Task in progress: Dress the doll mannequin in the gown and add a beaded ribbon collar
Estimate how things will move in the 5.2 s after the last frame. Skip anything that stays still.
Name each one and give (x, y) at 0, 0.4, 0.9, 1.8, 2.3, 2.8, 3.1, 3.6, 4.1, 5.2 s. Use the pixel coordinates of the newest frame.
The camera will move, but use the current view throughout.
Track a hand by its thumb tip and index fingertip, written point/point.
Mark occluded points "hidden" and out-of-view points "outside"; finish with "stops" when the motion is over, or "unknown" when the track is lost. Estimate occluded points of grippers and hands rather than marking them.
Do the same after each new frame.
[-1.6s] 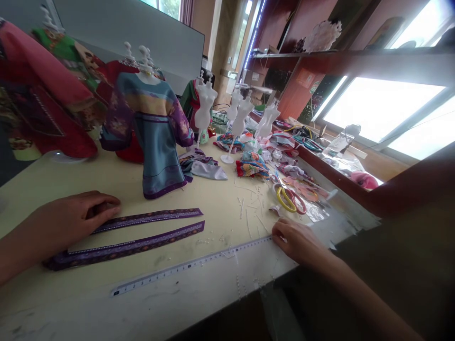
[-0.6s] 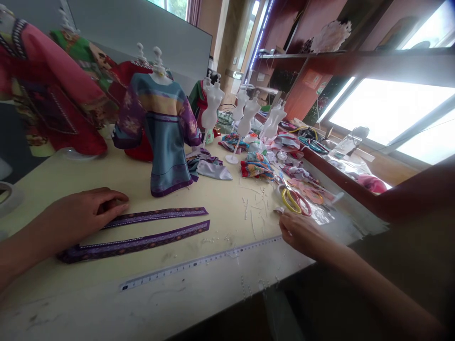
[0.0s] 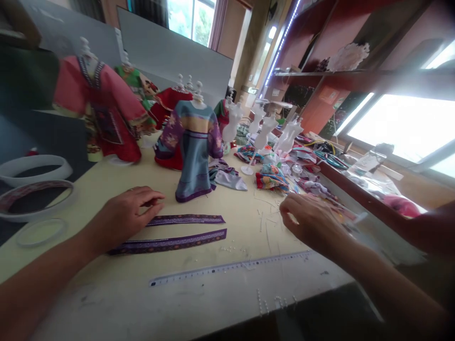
short strand of small white beads: hidden (195, 216) (186, 216) (188, 216) (189, 214) (189, 215) (189, 214) (186, 224) (185, 225) (194, 214)
left hand: (164, 205)/(166, 201) (184, 216)/(196, 214) (187, 221)/(186, 228) (186, 227)/(198, 218) (183, 221)/(187, 221) (182, 219)/(183, 224) (182, 221)/(183, 226) (186, 228)/(188, 232) (183, 227)/(189, 215) (172, 276)/(196, 273)
right hand: (287, 210)/(286, 217) (206, 208)/(205, 212) (197, 212)/(189, 213) (192, 213)/(195, 218) (200, 206)/(202, 211) (201, 203)/(202, 210) (204, 200)/(200, 201) (189, 224)/(184, 228) (194, 222)/(192, 227) (200, 209)/(201, 216)

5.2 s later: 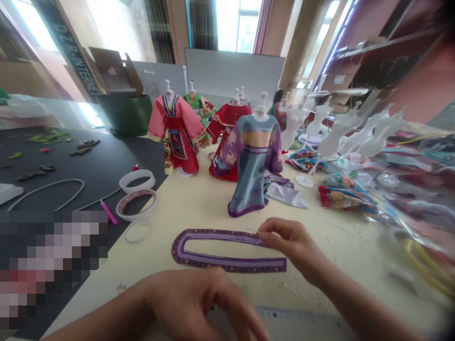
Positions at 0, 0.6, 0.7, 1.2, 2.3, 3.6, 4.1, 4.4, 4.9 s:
short strand of small white beads: (252, 238) (236, 243) (234, 248) (228, 259) stops
left hand: outside/(270, 333) (223, 224)/(226, 222) (223, 230)/(226, 230) (210, 281)/(209, 287) (211, 282)/(211, 285) (211, 283)/(216, 282) (215, 294)/(217, 281) (216, 296)/(219, 279) (218, 295)/(222, 276)
right hand: (260, 233)/(260, 241) (251, 252)/(251, 262) (248, 255)/(248, 266) (241, 258)/(242, 272) stops

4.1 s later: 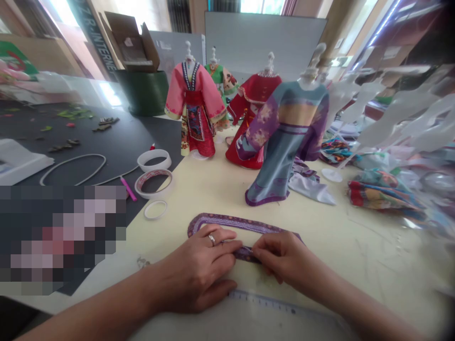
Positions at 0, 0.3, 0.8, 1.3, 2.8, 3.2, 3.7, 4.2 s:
right hand: (254, 249)/(257, 265) (254, 249)/(257, 265) (257, 249)/(256, 264) (260, 249)/(256, 263) (269, 250)/(270, 259) (271, 251)/(272, 259) (273, 250)/(274, 257) (275, 250)/(275, 257)

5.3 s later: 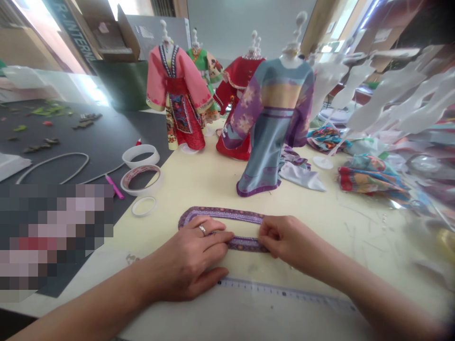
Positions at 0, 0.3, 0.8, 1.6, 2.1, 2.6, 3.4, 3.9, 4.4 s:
short strand of small white beads: (246, 238) (246, 238) (246, 238) (246, 238) (247, 239) (253, 241) (263, 242) stops
left hand: (223, 267)/(229, 256) (223, 268)/(229, 257) (224, 267)/(229, 257) (223, 266)/(229, 258) (223, 265)/(232, 253) (236, 272)/(249, 253) (255, 280)/(262, 258) (255, 279)/(262, 259) (256, 282)/(266, 256)
right hand: (267, 238)/(267, 244) (268, 237)/(267, 244) (269, 238)/(267, 243) (269, 238)/(268, 245) (268, 238)/(269, 245) (267, 238)/(268, 245) (274, 240)/(271, 247) (278, 240)/(275, 249) (279, 239)/(275, 246)

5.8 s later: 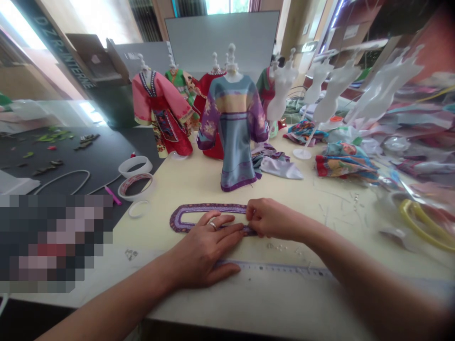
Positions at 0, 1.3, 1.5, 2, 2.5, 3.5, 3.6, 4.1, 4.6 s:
short strand of small white beads: (245, 226) (247, 226) (247, 226) (227, 224) stops
left hand: (238, 268)/(248, 234) (237, 266)/(246, 235) (237, 266)/(246, 235) (235, 265)/(247, 233) (229, 252)/(241, 222) (188, 233)/(190, 204) (185, 230)/(187, 205) (182, 228)/(185, 205) (191, 236)/(195, 211)
right hand: (258, 225)/(251, 224) (257, 221)/(260, 224) (259, 223)/(259, 224) (251, 208)/(259, 214) (251, 208)/(258, 214) (253, 206)/(257, 210) (254, 204)/(258, 209) (256, 204)/(257, 209) (226, 247)/(226, 211)

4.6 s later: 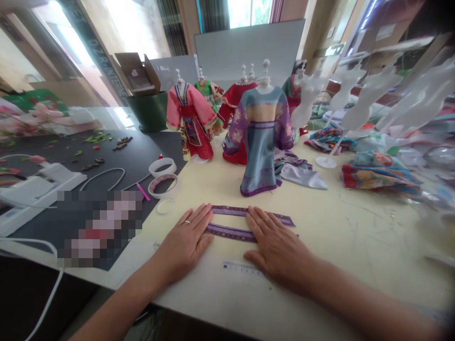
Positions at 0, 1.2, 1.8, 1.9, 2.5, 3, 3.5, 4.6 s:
left hand: (212, 236)/(216, 213) (204, 230)/(207, 207) (203, 228)/(206, 207) (201, 221)/(204, 203) (219, 140)/(222, 147) (221, 135)/(217, 138) (215, 120)/(213, 124) (278, 84)/(276, 83)
right hand: (246, 252)/(246, 216) (251, 230)/(252, 205) (258, 222)/(253, 206) (263, 212)/(257, 203) (301, 128)/(290, 141) (311, 116)/(303, 120) (313, 116)/(310, 120) (315, 106)/(309, 103)

